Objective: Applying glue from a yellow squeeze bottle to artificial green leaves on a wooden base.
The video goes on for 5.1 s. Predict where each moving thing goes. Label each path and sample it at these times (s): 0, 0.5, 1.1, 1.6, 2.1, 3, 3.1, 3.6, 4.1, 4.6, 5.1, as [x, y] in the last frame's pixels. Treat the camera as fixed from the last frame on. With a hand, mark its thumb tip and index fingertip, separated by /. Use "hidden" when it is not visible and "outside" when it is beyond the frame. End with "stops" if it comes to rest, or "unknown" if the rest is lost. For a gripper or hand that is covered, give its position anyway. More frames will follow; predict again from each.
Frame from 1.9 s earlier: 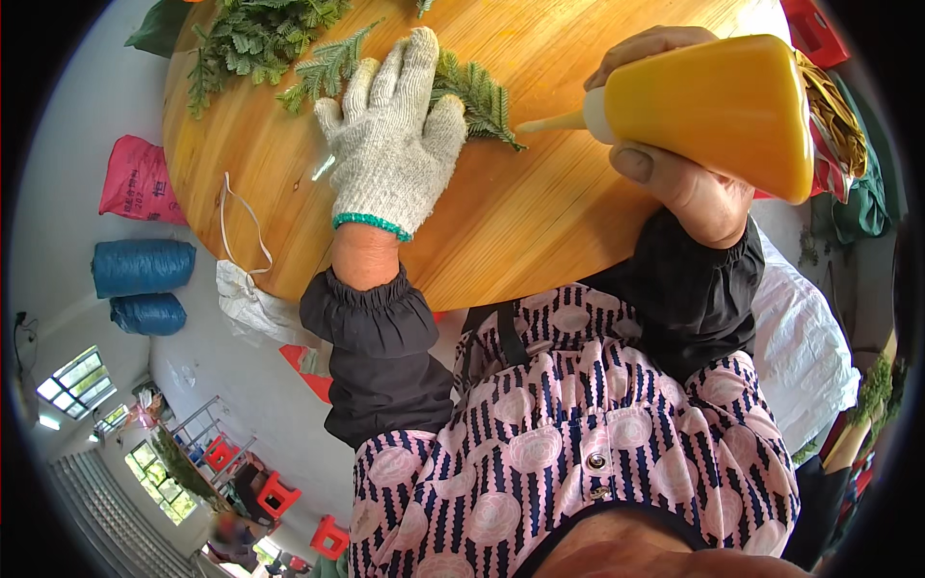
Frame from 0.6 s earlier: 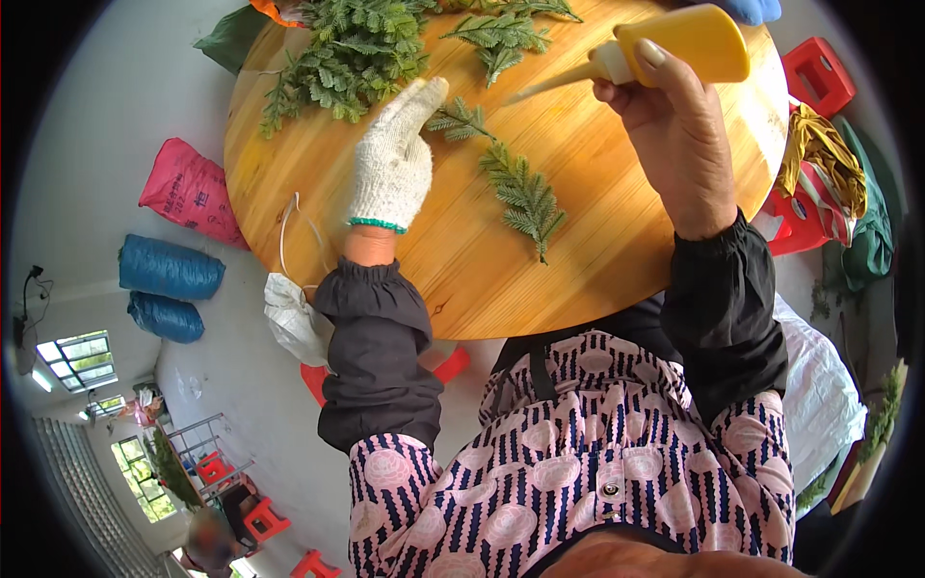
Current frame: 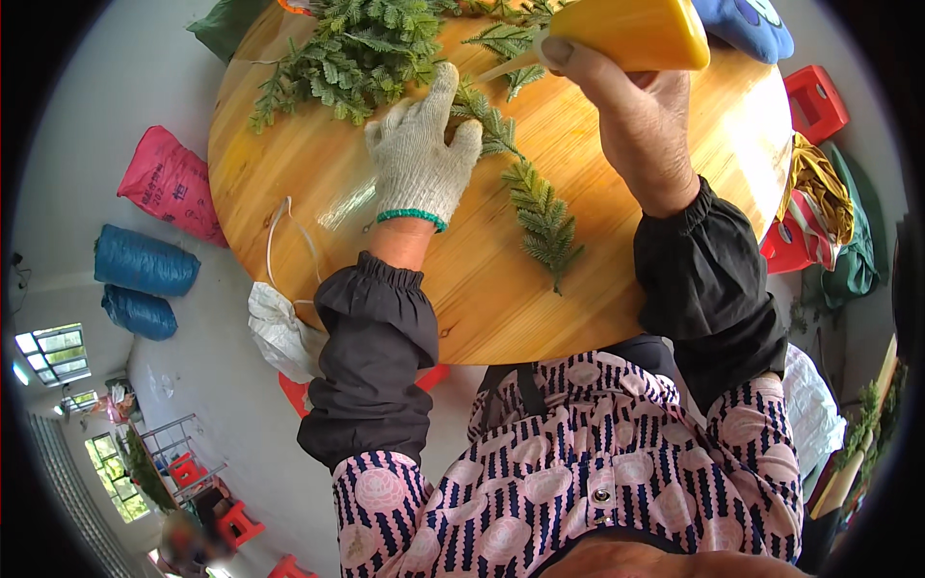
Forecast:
yellow squeeze glue bottle: [622, 32] [592, 50] [570, 54] [561, 59] [555, 54] [583, 64] [583, 65] [596, 71] [586, 100] [609, 64] [627, 36]
artificial green fir sprig: [542, 220] [542, 220] [542, 220] [542, 220] [542, 220] [542, 220] [542, 220] [542, 220] [542, 220] [542, 220] [380, 274]
artificial green fir sprig: [484, 118] [493, 113] [502, 118] [502, 118] [502, 118] [502, 118] [502, 118] [502, 118] [502, 118] [511, 155] [390, 186]
left hand: [468, 125]/[447, 71] [474, 117]/[443, 59] [482, 118]/[449, 65] [486, 119]/[453, 66] [488, 116]/[454, 64] [476, 123]/[468, 77] [471, 124]/[464, 79] [470, 122]/[460, 76] [465, 122]/[452, 75] [495, 140]/[494, 113] [377, 198]/[382, 134]
right hand: [564, 49]/[581, 16] [534, 85]/[542, 57] [528, 86]/[516, 37] [507, 109]/[502, 48] [512, 90]/[506, 37] [531, 95]/[533, 36] [534, 98]/[534, 41] [562, 96]/[555, 33] [604, 58]/[594, 29] [684, 12]/[670, 15] [694, 8]/[678, 5]

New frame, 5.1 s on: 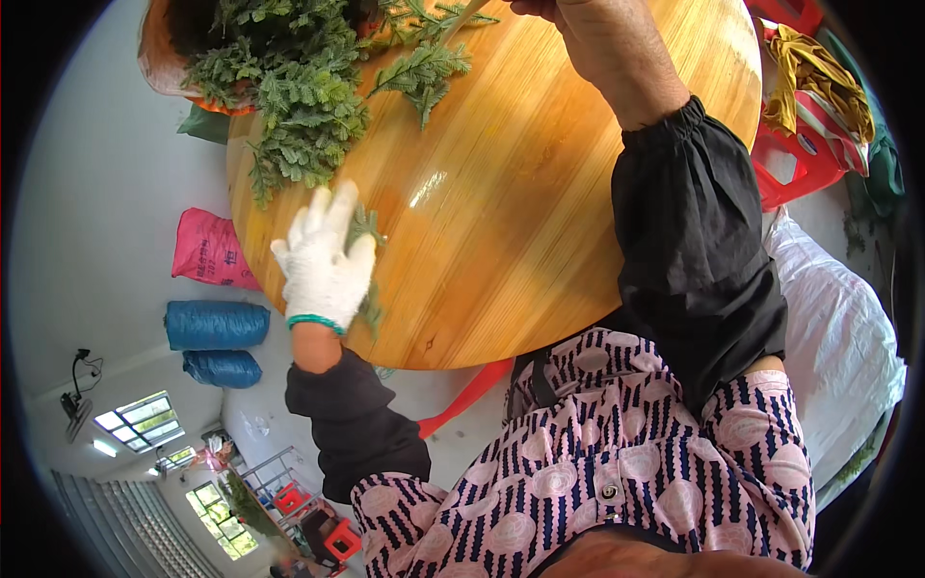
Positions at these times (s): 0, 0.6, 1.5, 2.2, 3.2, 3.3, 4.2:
yellow squeeze glue bottle: [465, 17] [473, 9] [414, 98] [401, 123] [411, 135] [428, 126] [429, 145]
artificial green fir sprig: [370, 306] [361, 312] [342, 323] stops
artificial green fir sprig: [416, 69] [346, 110] [402, 192] [403, 201] stops
left hand: [356, 241]/[342, 187] [374, 162]/[332, 129] [427, 188]/[358, 151] [431, 184]/[367, 146] [418, 197]/[392, 150] stops
right hand: outside outside [391, 168]/[363, 62] [389, 185]/[343, 97] [389, 215]/[342, 115] [381, 184]/[357, 78] [422, 236]/[363, 156]

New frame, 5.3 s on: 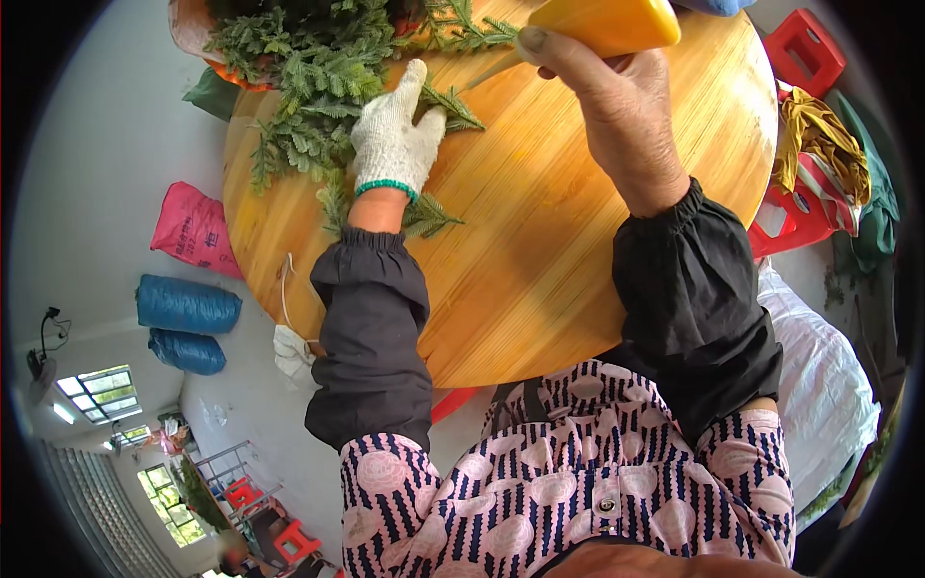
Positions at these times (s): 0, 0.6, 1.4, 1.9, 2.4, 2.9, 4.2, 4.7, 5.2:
yellow squeeze glue bottle: [600, 23] [615, 16] [520, 29] [515, 38] [524, 34] [530, 30] [525, 32] stops
artificial green fir sprig: [451, 110] [471, 111] [461, 97] [461, 97] [461, 97] [470, 100] stops
left hand: [427, 115]/[413, 69] [461, 102]/[453, 63] [484, 103]/[425, 61] [486, 109]/[428, 64] [482, 109]/[420, 62] [461, 100]/[462, 70] [460, 103]/[421, 53] [459, 104]/[426, 57] [462, 104]/[430, 54]
right hand: [534, 37]/[546, 26] [554, 35]/[570, 2] [464, 74]/[471, 49] [467, 82]/[468, 59] [470, 79]/[477, 56] [475, 71]/[482, 47] [467, 66]/[472, 43] stops

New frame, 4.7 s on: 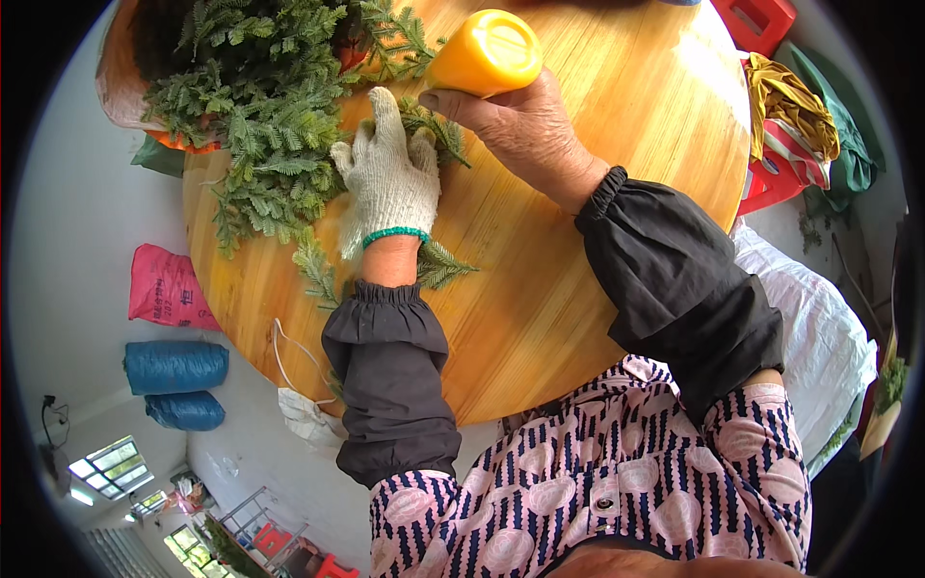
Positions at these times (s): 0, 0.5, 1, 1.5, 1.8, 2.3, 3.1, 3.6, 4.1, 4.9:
yellow squeeze glue bottle: [484, 55] [483, 53] [502, 58] [506, 63] [505, 63] [499, 70] [518, 72] [517, 72] [533, 76] [525, 86]
left hand: [417, 135]/[375, 90] [421, 134]/[380, 86] [419, 131]/[381, 84] [417, 128]/[376, 82] [435, 132]/[424, 77] [435, 125]/[412, 76] [427, 133]/[404, 80] [426, 133]/[406, 81] [430, 127]/[412, 78] [429, 125]/[410, 78]
right hand: [426, 102]/[431, 76] [428, 104]/[432, 78] [440, 108]/[446, 81] [447, 116]/[448, 89] [452, 110]/[456, 80] [450, 108]/[449, 82] [460, 104]/[463, 64] [459, 110]/[460, 69] [474, 123]/[476, 74] [469, 115]/[468, 73]

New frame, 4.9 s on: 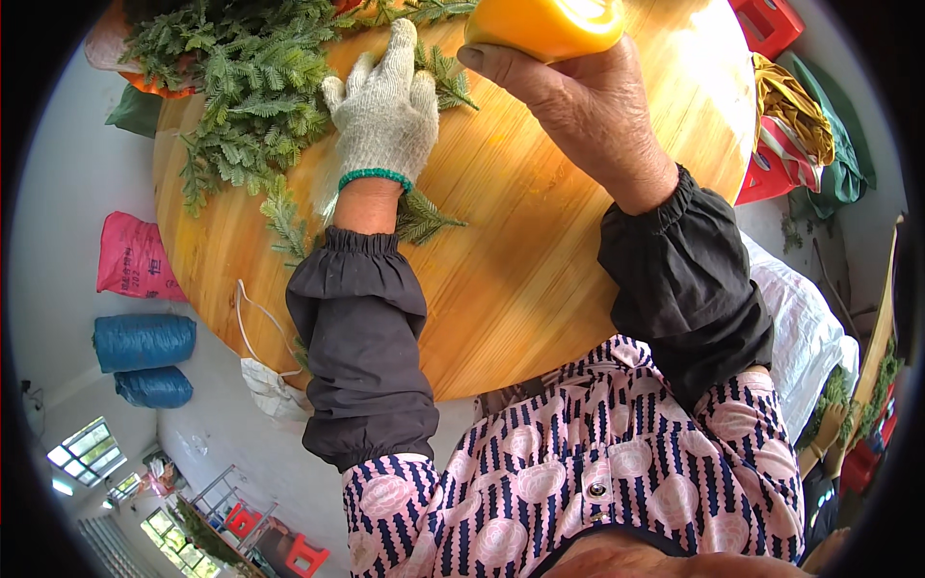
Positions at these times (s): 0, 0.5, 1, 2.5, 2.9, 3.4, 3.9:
yellow squeeze glue bottle: [546, 25] [570, 35] [585, 38] [687, 6] outside outside outside
artificial green fir sprig: [299, 353] [299, 353] [299, 353] [257, 258] hidden hidden hidden
artificial green fir sprig: [445, 79] [445, 79] [445, 79] [445, 79] [469, 104] [219, 460] hidden
left hand: [422, 76]/[407, 26] [425, 71]/[409, 17] [419, 76]/[400, 20] [276, 252]/[223, 233] [479, 115]/[406, 88] [223, 441]/[230, 429] [253, 384]/[254, 378]
right hand: [481, 47]/[485, 5] [498, 51]/outside [525, 42]/outside outside outside outside [550, 5]/outside

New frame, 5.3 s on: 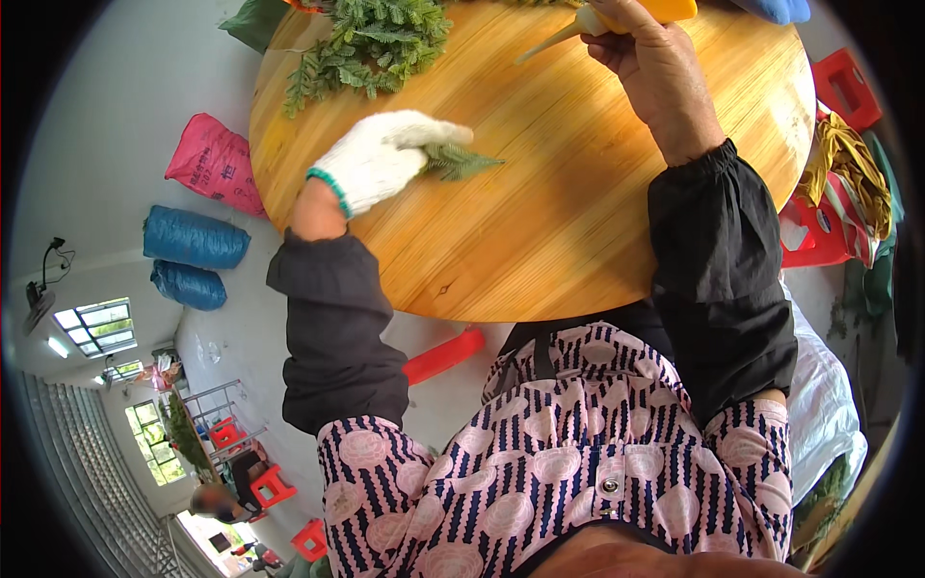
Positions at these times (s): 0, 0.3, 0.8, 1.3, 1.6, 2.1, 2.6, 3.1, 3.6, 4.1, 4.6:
yellow squeeze glue bottle: [643, 10] [642, 7] [621, 14] [560, 37] [523, 55] [514, 55] [508, 63] [528, 78] [555, 85] [546, 72] [593, 47]
artificial green fir sprig: [457, 159] [464, 127] [478, 131] [458, 138] stops
left hand: [419, 165]/[461, 135] [396, 113]/[385, 70] [490, 126]/[464, 82] [474, 153]/[424, 107] [481, 156]/[427, 109] [488, 153]/[430, 107] [485, 163]/[429, 106] [473, 157]/[430, 110] [458, 147]/[429, 105] stops
right hand: outside/[611, 5] outside/[602, 8] [574, 26]/[575, 33] [498, 87]/[501, 41] [466, 115]/[476, 67] [469, 118]/[471, 67] [471, 127]/[466, 47] [491, 152]/[479, 92] [517, 163]/[490, 98] [507, 132]/[514, 61] outside

